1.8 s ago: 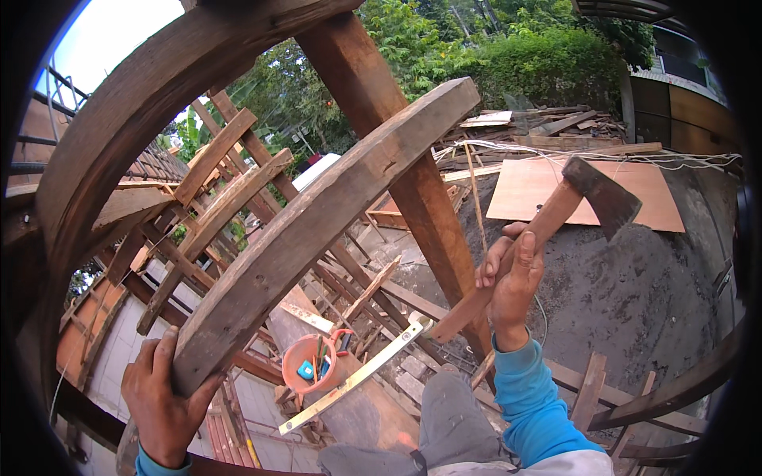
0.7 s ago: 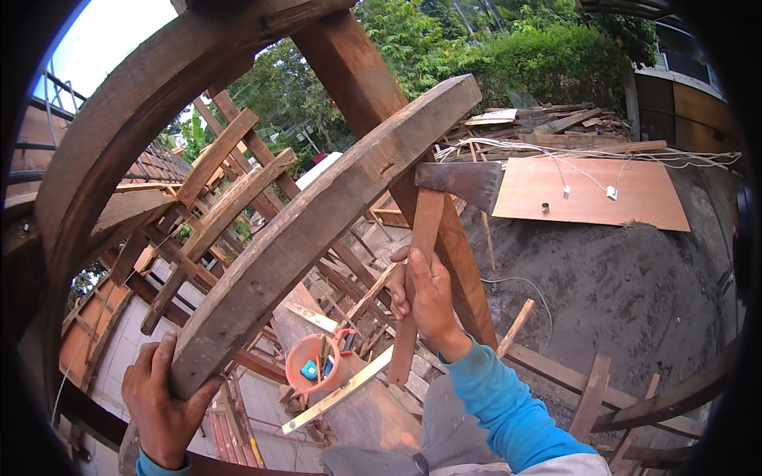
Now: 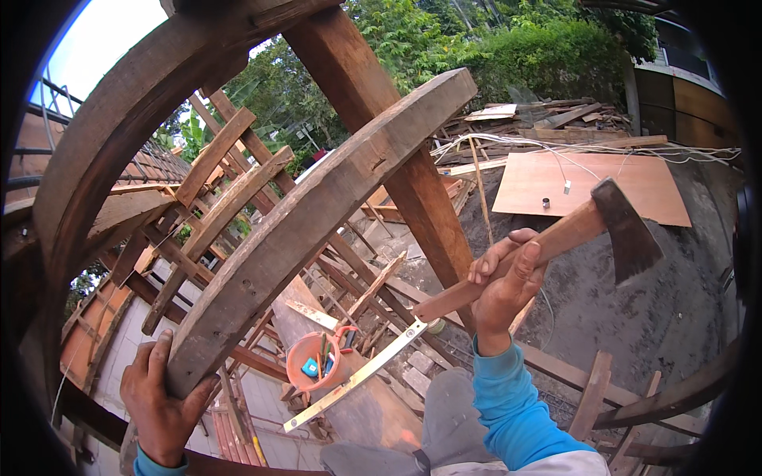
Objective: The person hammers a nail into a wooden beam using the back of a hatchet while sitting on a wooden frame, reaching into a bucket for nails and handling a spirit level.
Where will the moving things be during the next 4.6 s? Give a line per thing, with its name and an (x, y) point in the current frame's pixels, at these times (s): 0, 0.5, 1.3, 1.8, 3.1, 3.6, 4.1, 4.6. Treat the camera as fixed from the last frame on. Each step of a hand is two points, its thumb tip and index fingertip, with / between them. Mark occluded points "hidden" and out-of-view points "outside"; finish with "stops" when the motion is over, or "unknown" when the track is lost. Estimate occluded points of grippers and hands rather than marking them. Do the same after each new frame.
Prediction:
hatchet with wooden handle: (566, 233) (573, 226) (466, 209) (469, 199) (469, 192) (472, 216) (428, 216) (434, 216)
right hand: (520, 239)/(495, 236) (538, 239)/(517, 236) (453, 237)/(438, 246) (454, 225)/(442, 237) (459, 222)/(446, 229) (457, 241)/(449, 257) (423, 246)/(411, 268) (427, 250)/(415, 267)

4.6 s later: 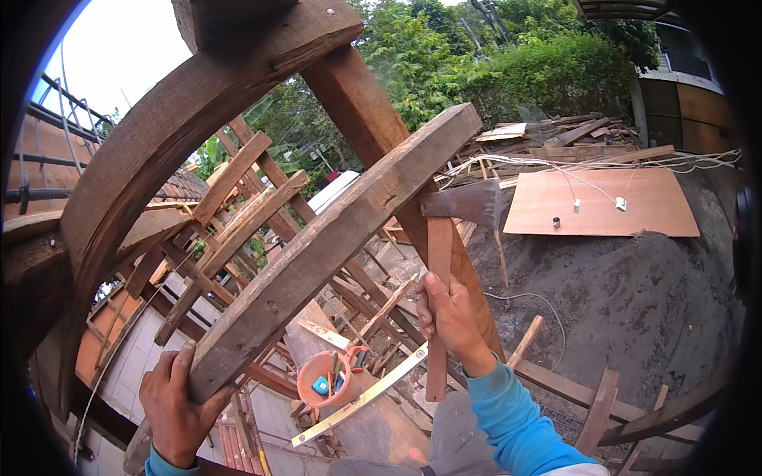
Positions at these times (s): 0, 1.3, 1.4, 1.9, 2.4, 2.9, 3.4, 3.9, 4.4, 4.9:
hatchet with wooden handle: (439, 244) (536, 242) (582, 263) (581, 274) (580, 262) (530, 249) (513, 248) (558, 256) (497, 254) (535, 259)
right hand: (432, 276)/(422, 292) (511, 260)/(496, 266) (542, 271)/(521, 272) (520, 265)/(501, 272) (546, 274)/(522, 281) (507, 268)/(489, 281) (492, 267)/(477, 283) (485, 266)/(470, 278) (472, 275)/(459, 291) (502, 273)/(477, 286)

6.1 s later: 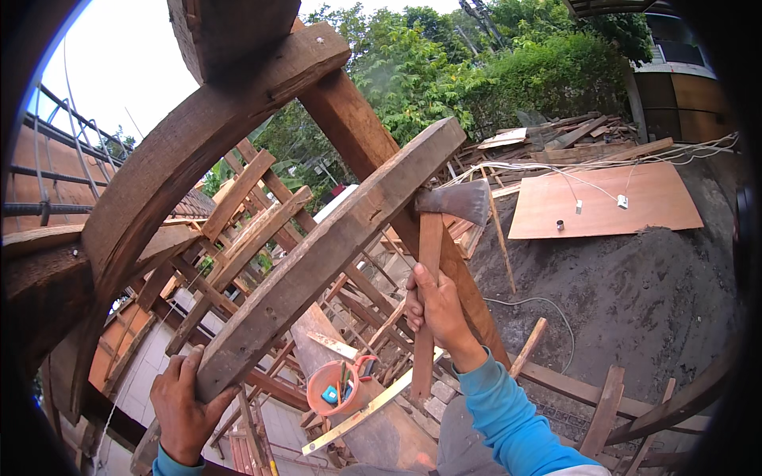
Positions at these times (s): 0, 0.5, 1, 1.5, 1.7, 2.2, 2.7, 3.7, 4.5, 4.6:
hatchet with wooden handle: (430, 242) (432, 241) (431, 239) (433, 240) (439, 239) (467, 238) (450, 251) (345, 385) (282, 450) (279, 449)
right hand: (421, 266)/(413, 287) (421, 265)/(414, 287) (421, 265)/(414, 285) (421, 265)/(414, 285) (430, 263)/(421, 284) (444, 263)/(434, 283) (441, 269)/(431, 288) (356, 401)/(367, 396) (297, 461)/(311, 458) (290, 458)/(305, 457)

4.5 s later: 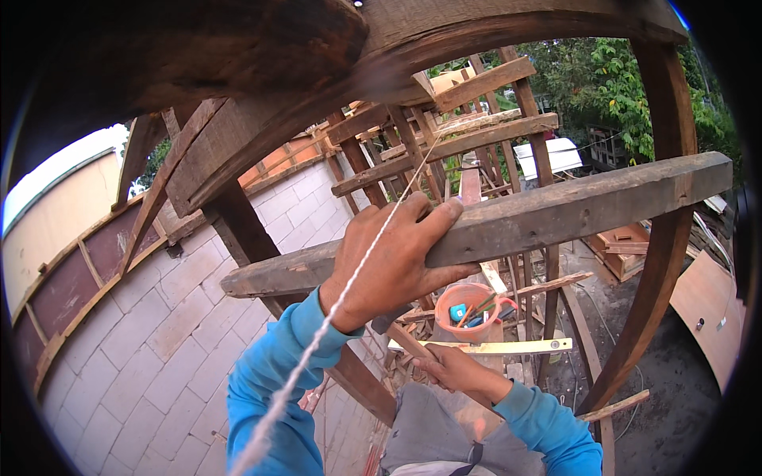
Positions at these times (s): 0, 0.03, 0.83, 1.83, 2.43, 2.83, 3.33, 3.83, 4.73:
hatchet with wooden handle: (407, 342) (406, 339) (405, 361) (411, 360) (413, 356) (439, 304) (656, 251) (672, 246) (673, 248)
right hand: (415, 361)/(424, 366) (411, 355)/(420, 361) (382, 302)/(383, 313) (388, 299)/(388, 316) (389, 296)/(387, 311) (442, 315)/(417, 328) (649, 260)/(623, 250) (666, 256)/(641, 248) (669, 258)/(644, 254)

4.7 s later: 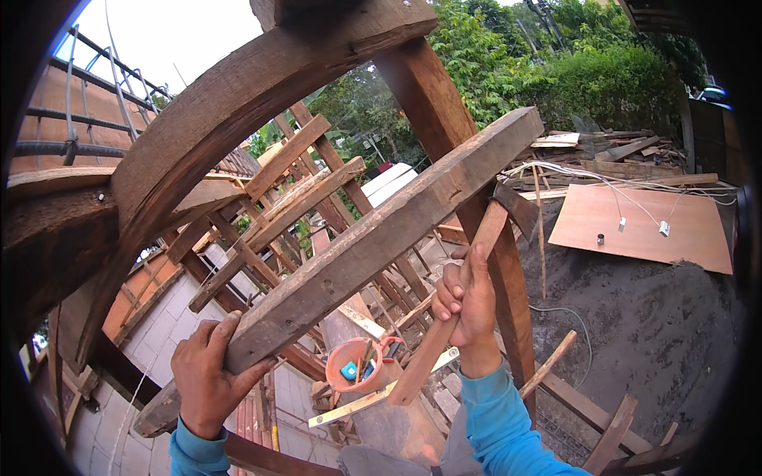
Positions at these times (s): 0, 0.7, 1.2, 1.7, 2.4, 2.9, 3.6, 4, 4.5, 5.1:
hatchet with wooden handle: (487, 233) (489, 233) (538, 238) (514, 224) (639, 283) (640, 338) (586, 283) (607, 311) (618, 333) (587, 269)
left hand: (270, 368)/(234, 315) (269, 367)/(233, 318) (264, 367)/(231, 315) (265, 361)/(233, 311) (260, 361)/(230, 311) (259, 355)/(228, 309) (258, 352)/(232, 307) (256, 354)/(229, 308) stops
right hand: (486, 246)/(456, 257) (487, 245)/(456, 257) (517, 254)/(495, 261) (534, 258)/(516, 266) (585, 273)/(561, 281) (546, 264)/(527, 271) (541, 301)/(529, 305) (555, 347)/(542, 328) (555, 285)/(537, 290) (537, 285)/(520, 293)

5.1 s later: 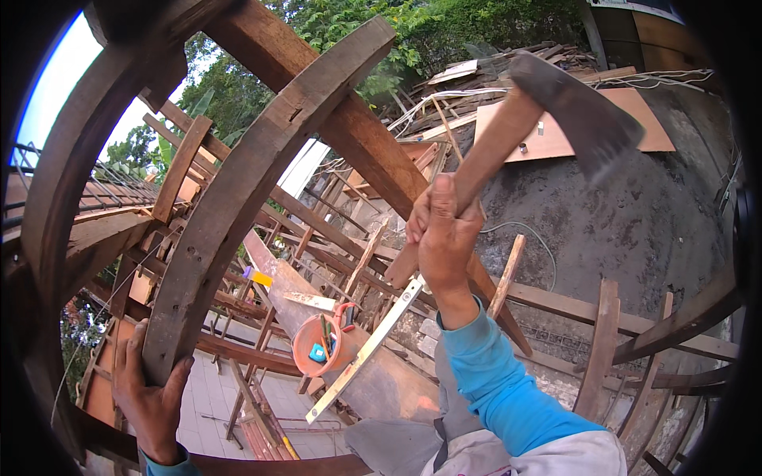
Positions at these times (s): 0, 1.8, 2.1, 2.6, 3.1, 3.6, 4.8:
hatchet with wooden handle: (494, 145) (416, 314) (426, 343) (445, 351) (470, 338) (471, 340) hidden
left hand: (184, 366)/(140, 325) (159, 341)/(126, 309) (111, 358)/(84, 322) unknown
right hand: (438, 180)/(426, 197) (407, 335)/(410, 344) (419, 357)/(422, 363) (439, 358)/(444, 361) (456, 345)/(459, 350) (462, 343)/(465, 350) (456, 340)/(462, 344)

